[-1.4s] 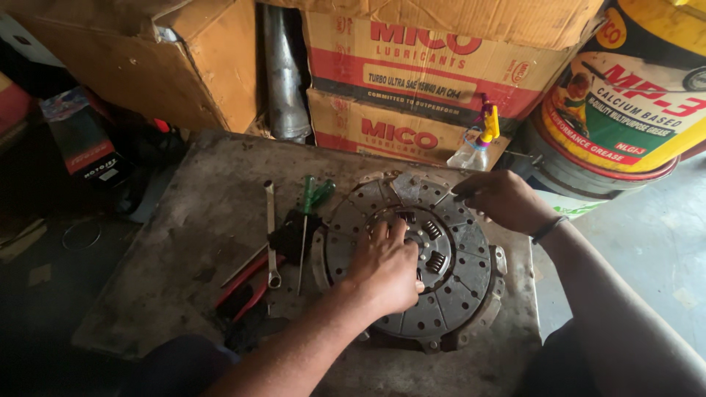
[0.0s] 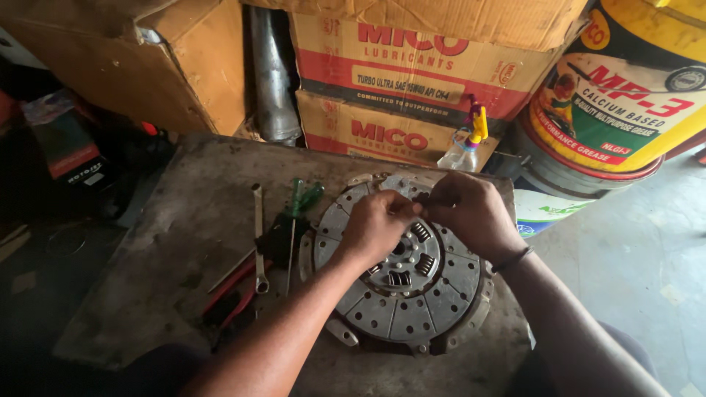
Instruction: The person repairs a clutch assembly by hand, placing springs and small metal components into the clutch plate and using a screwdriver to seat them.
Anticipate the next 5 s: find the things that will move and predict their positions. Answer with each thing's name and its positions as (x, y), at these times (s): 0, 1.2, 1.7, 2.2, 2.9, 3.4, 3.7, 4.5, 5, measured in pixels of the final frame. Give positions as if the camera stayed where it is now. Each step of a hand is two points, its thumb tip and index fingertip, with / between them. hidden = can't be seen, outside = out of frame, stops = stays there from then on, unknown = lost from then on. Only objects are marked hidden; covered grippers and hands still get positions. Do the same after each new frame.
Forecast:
folded yellow sandpaper strip: (421, 203) (408, 201) (413, 195) (408, 194) (401, 202) (396, 218) (394, 220) (400, 296) (404, 282)
left hand: (418, 208)/(412, 213) (404, 204)/(400, 202) (411, 201)/(409, 203) (402, 206)/(407, 196) (400, 198)/(397, 212) (229, 216)/(228, 211) (195, 274)/(182, 262) (194, 244)/(191, 251) (393, 208)/(394, 214)
right hand: (424, 211)/(438, 200) (418, 211)/(416, 199) (418, 211)/(417, 198) (422, 200)/(423, 178) (408, 220)/(404, 200) (406, 226)/(402, 213) (409, 230)/(402, 215) (408, 287)/(396, 270) (425, 210)/(414, 189)

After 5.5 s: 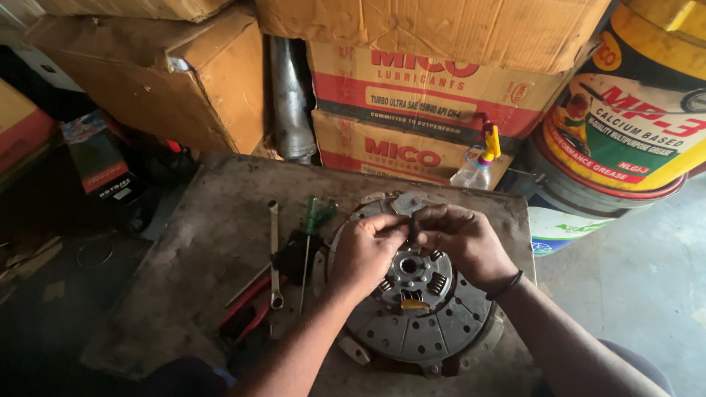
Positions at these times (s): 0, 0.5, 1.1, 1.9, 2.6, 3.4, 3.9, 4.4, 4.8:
folded yellow sandpaper strip: (415, 305) (415, 305) (415, 305) (415, 305) (415, 305) (413, 231) stops
torn yellow sandpaper scrap: (413, 228) (413, 228) (411, 229) (408, 233) (408, 285) (402, 325) stops
left hand: (407, 227)/(409, 226) (405, 226)/(412, 226) (404, 228)/(411, 228) (402, 236)/(403, 235) (370, 205)/(372, 205) (408, 231)/(413, 231) stops
right hand: (421, 237)/(415, 220) (433, 229)/(423, 217) (427, 235)/(423, 229) (418, 242)/(416, 233) (417, 283)/(406, 276) (424, 236)/(416, 227) stops

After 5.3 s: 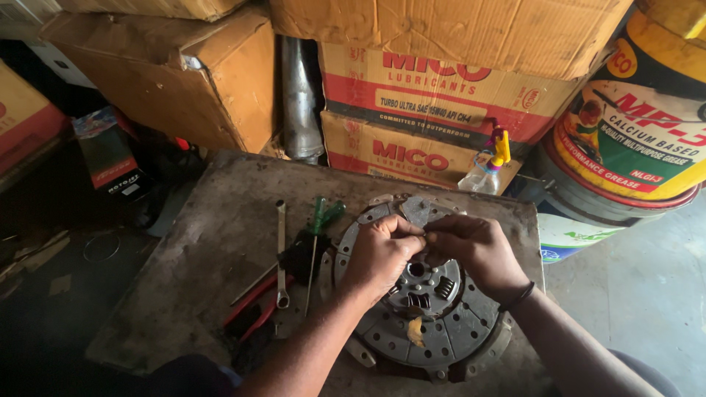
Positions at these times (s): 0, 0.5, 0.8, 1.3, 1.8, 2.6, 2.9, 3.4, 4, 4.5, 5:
folded yellow sandpaper strip: (426, 236) (423, 233) (425, 232) (424, 236) (424, 239) (421, 238) (420, 238) (424, 241) (422, 244) (413, 244) (424, 247)
left hand: (422, 241)/(424, 238) (416, 237)/(423, 231) (415, 231)/(424, 230) (420, 241)/(420, 232) (417, 243)/(423, 235) (415, 239)/(414, 242) (417, 238)/(413, 241) (420, 246)/(420, 241) (417, 251)/(419, 240) (407, 253)/(410, 241) (418, 256)/(419, 245)
right hand: (437, 237)/(428, 233) (434, 239)/(428, 238) (437, 237)/(430, 237) (433, 242)/(427, 241) (432, 243)/(425, 240) (432, 242)/(426, 239) (427, 244)/(424, 241) (434, 246)/(426, 239) (434, 252)/(423, 242) (423, 265)/(416, 243) (432, 250)/(427, 242)

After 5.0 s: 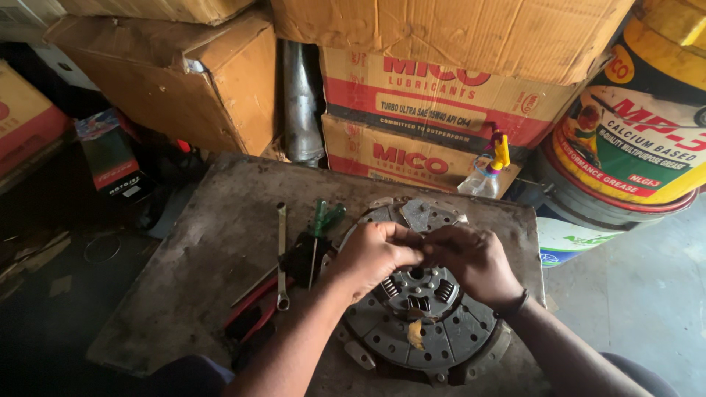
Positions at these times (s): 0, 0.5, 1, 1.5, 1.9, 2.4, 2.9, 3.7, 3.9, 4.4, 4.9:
folded yellow sandpaper strip: (425, 248) (434, 241) (428, 234) (429, 239) (458, 227) (476, 229) (475, 230) hidden hidden hidden hidden
left hand: (419, 257)/(420, 247) (432, 249)/(432, 247) (420, 235)/(426, 240) (422, 238)/(426, 239) (424, 237)/(424, 237) (393, 275)/(375, 256) (391, 283)/(373, 261) stops
right hand: (433, 252)/(429, 244) (443, 246)/(435, 240) (455, 237)/(433, 225) (438, 244)/(434, 236) (463, 222)/(457, 217) (475, 233)/(475, 230) (479, 235)/(474, 233) (476, 231)/(477, 230) (469, 231)/(475, 232) (476, 232)/(473, 230) (479, 232)/(475, 232)

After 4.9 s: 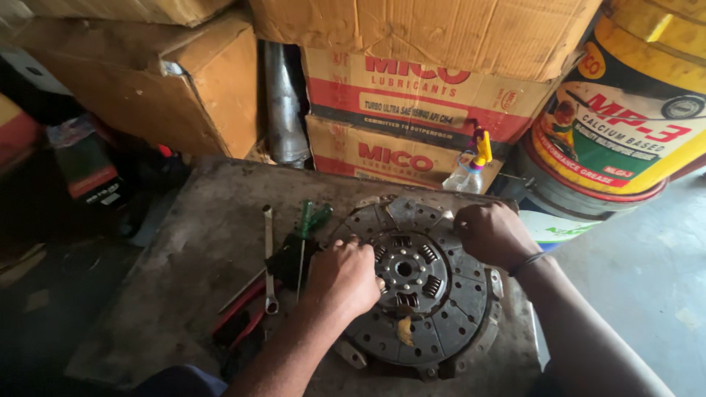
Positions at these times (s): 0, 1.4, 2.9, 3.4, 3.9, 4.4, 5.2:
gray sandpaper piece with yellow backing: (402, 210) (402, 210) (426, 274) (410, 352) (449, 389) outside outside
left hand: (380, 282)/(361, 265) (409, 281)/(382, 231) (426, 263)/(417, 267) (405, 333)/(402, 333) (438, 378)/(443, 373) (468, 339)/(437, 333) (403, 265)/(365, 218)

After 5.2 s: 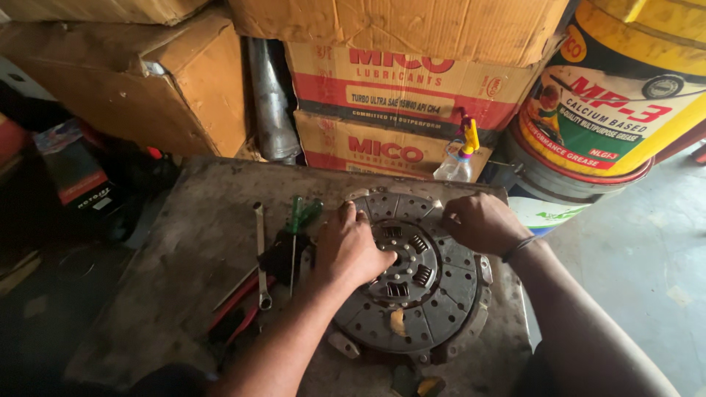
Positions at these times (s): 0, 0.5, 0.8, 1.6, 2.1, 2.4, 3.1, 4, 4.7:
folded yellow sandpaper strip: (450, 217) (452, 217) (455, 218) (465, 195) (458, 216) hidden hidden hidden hidden
right hand: (443, 223)/(448, 221) (445, 223)/(451, 221) (449, 225)/(455, 226) (475, 197)/(470, 193) (460, 222)/(454, 221) (455, 221)/(451, 221) (454, 218)/(458, 221) (444, 223)/(438, 225) (442, 234)/(437, 234)

